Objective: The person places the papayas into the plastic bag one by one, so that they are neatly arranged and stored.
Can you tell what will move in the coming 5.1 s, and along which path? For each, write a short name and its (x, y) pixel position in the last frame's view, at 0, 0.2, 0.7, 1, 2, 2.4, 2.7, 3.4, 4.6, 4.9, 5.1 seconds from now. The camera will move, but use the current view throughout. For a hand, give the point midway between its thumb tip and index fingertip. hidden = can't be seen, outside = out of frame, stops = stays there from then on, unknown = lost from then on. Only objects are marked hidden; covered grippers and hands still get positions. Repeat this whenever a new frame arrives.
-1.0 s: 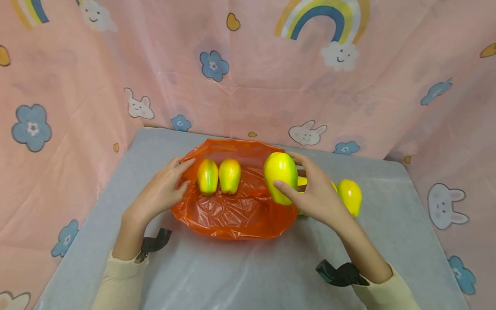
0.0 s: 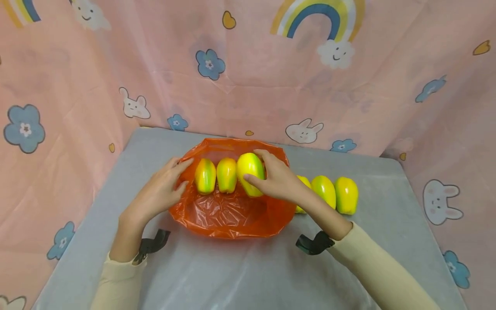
right hand: (256, 164) (253, 164) (250, 160) (252, 161) (256, 165) (254, 169) (253, 169) (258, 169) (335, 172) (347, 172) (349, 173)

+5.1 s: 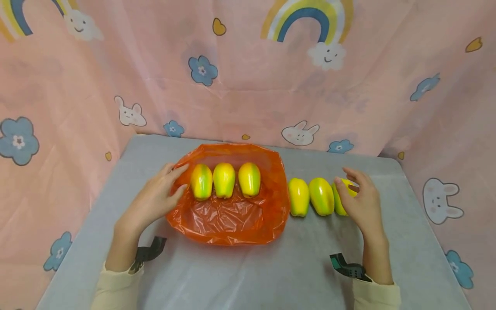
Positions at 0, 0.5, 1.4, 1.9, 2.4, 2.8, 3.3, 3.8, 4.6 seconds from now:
right hand: (345, 174) (353, 182) stops

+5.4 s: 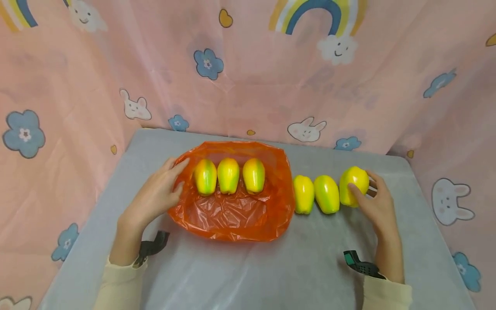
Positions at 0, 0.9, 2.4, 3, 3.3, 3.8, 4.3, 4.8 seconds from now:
yellow-green papaya: (353, 187) (336, 176) (284, 174) (249, 183) (240, 186) (230, 182) (217, 178) (204, 188)
right hand: (366, 177) (347, 167) (294, 163) (255, 173) (245, 174) (237, 171) (224, 170) (211, 178)

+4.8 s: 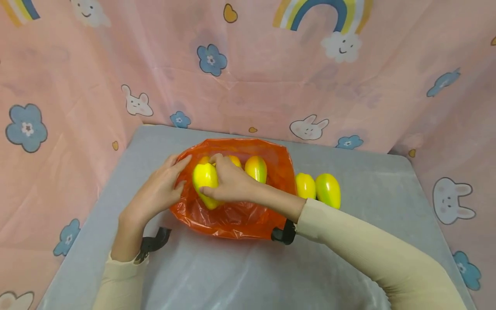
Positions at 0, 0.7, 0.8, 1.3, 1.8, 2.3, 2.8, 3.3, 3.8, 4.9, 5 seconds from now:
yellow-green papaya: (206, 185) (207, 203) (208, 206) (208, 209) stops
right hand: (213, 175) (214, 192) (214, 195) (216, 202) (218, 196) (233, 191) (246, 187) (261, 192) (284, 190) (338, 171) (340, 171)

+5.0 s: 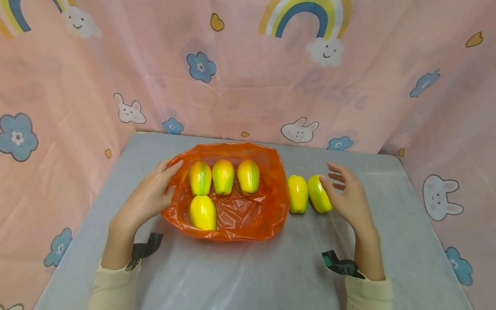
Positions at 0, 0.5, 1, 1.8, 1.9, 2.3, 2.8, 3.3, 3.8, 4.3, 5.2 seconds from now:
yellow-green papaya: (319, 193) (319, 193) (319, 193) (319, 193) (320, 193) (320, 193) (321, 194) (325, 189) (328, 182) (325, 179) (324, 177)
right hand: (330, 171) (329, 177) (327, 182) (324, 184) (324, 185) (325, 184) (325, 185) (330, 181) (335, 175) (333, 173) (331, 170)

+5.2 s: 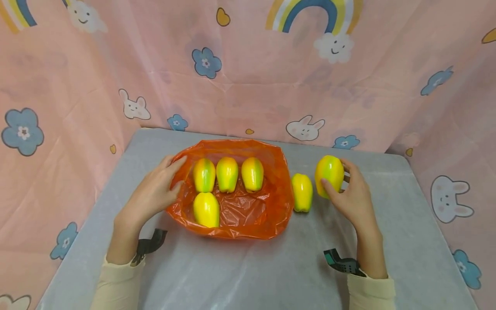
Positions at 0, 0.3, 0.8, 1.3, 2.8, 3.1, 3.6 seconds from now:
yellow-green papaya: (329, 177) (328, 176) (317, 177) (312, 173) (247, 178) (239, 187) (234, 199)
right hand: (337, 170) (337, 169) (325, 170) (320, 168) (252, 172) (245, 180) (240, 188)

